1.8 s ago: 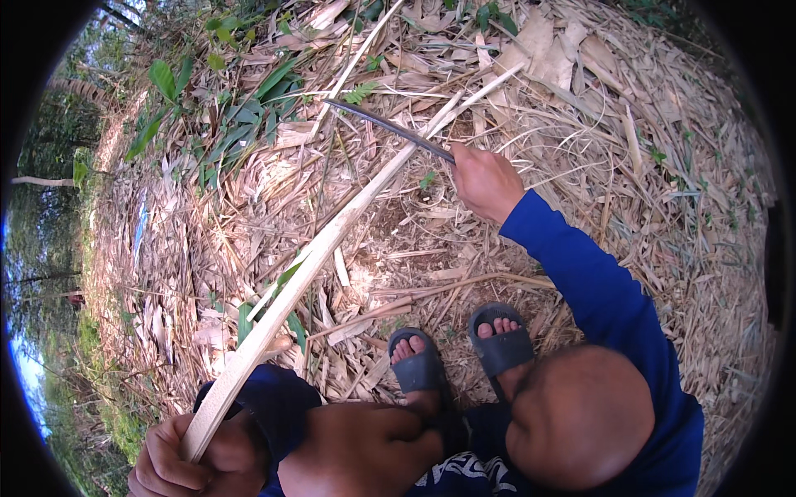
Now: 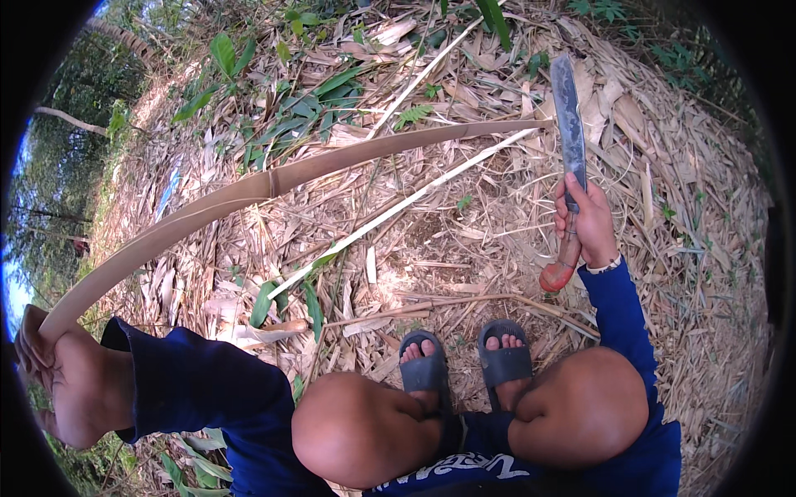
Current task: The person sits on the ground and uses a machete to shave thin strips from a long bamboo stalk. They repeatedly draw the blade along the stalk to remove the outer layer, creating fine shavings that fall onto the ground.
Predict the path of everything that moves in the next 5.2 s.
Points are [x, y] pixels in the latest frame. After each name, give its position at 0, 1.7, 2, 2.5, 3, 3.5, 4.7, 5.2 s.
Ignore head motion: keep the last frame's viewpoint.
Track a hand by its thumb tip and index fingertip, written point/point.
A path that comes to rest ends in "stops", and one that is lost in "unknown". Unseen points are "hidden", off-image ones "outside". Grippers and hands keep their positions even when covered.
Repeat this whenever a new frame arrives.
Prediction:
machete with reddish handle: [573, 168] [457, 178] [448, 184] [485, 169] [436, 193] [406, 253] [511, 153] [443, 36]
long bamboo strip with tan skin: [255, 188] [407, 221] [399, 226] [410, 216] [393, 217] [408, 210] [309, 227] [475, 82]
right hand: [572, 174]/[563, 193] [492, 222]/[491, 211] [491, 217]/[493, 212] [515, 207]/[519, 206] [477, 233]/[478, 224] [471, 246]/[470, 240] [520, 181]/[526, 178] [431, 95]/[417, 42]

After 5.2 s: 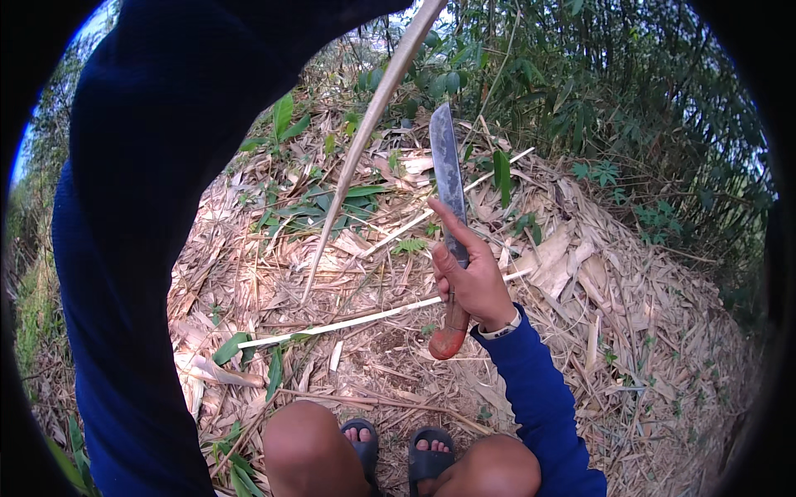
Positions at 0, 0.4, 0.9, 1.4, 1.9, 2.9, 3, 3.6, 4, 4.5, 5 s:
machete with reddish handle: [453, 217] [442, 289] [482, 307] [547, 325] [428, 379] [461, 358] [463, 361] [465, 339] [504, 319] [556, 300] [409, 358]
long bamboo strip with tan skin: [458, 255] [521, 226] [450, 296] [415, 343] [453, 371] [425, 384] [424, 382] [390, 368] [383, 365] [341, 335] [436, 349]
right hand: [433, 255]/[437, 212] [451, 258]/[436, 273] [493, 305]/[486, 291] [550, 352]/[547, 348] [442, 395]/[439, 401] [471, 371]/[469, 385] [470, 372]/[469, 386] [476, 349]/[475, 362] [516, 328]/[512, 339] [556, 307]/[551, 320] [426, 373]/[420, 388]

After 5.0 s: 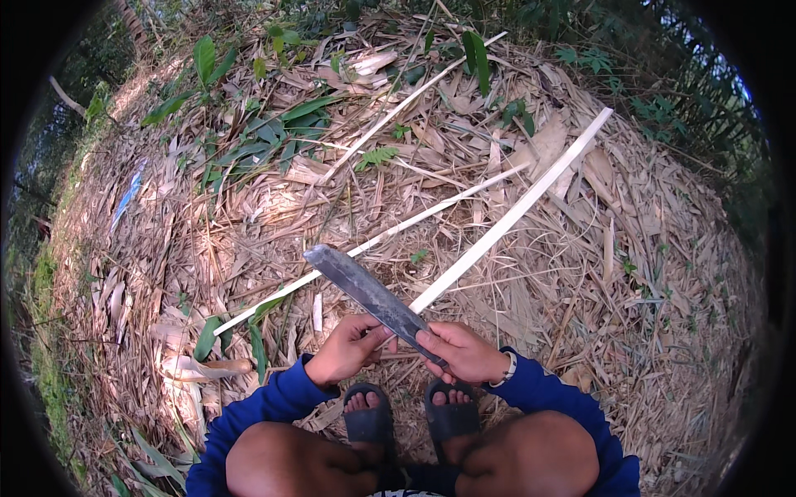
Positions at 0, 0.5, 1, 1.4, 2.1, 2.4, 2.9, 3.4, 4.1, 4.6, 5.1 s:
machete with reddish handle: [396, 316] [447, 289] [436, 300] [424, 318] [449, 296] [458, 290] [413, 324] [445, 300] [513, 262] [595, 235] [431, 294]
long bamboo strip with tan skin: [429, 296] [424, 316] [420, 322] [446, 302] [420, 308] [422, 306] [445, 310] [426, 322] [383, 341] [353, 336] [400, 311]
left hand: [390, 328]/[401, 333] [385, 350]/[401, 331] [387, 350]/[401, 327] [387, 350]/[403, 327] [377, 350]/[390, 327] [376, 351]/[389, 331] [396, 350]/[409, 344] [375, 363]/[390, 340] [286, 400]/[299, 384] [247, 399]/[259, 388] [371, 327]/[385, 326]
right hand: [422, 333]/[418, 352] [463, 314]/[453, 336] [464, 319]/[464, 343] [452, 339]/[456, 359] [472, 314]/[471, 340] [468, 322]/[466, 346] [448, 341]/[451, 362] [479, 323]/[477, 343] [536, 280]/[529, 300] [597, 247]/[591, 266] [462, 319]/[454, 344]

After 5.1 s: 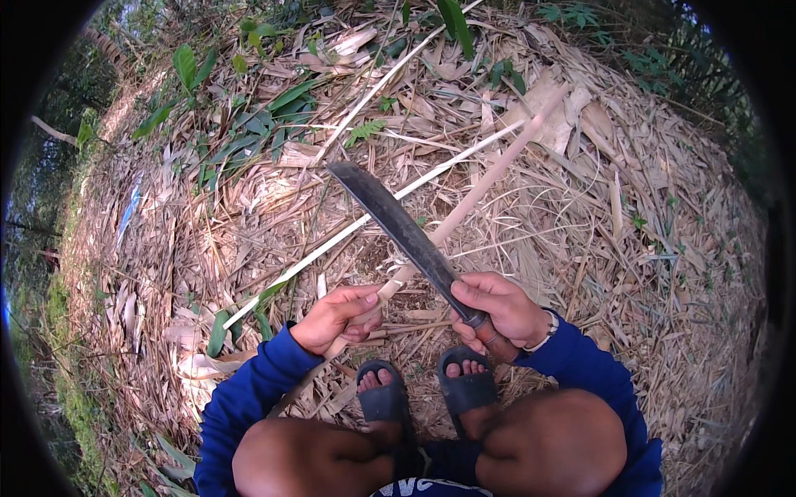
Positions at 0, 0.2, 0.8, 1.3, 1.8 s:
machete with reddish handle: [425, 257] [394, 291] [397, 308] [463, 264] [563, 191]
long bamboo strip with tan skin: [398, 281] [436, 276] [442, 295] [425, 306] [372, 297]
left hand: [370, 300]/[385, 298] [402, 311]/[414, 318] [411, 331]/[410, 341] [385, 350]/[396, 342] [330, 359]/[342, 343]
right hand: [460, 281]/[455, 309] [430, 319]/[415, 337] [431, 330]/[419, 350] [487, 286]/[482, 305] [568, 199]/[559, 223]

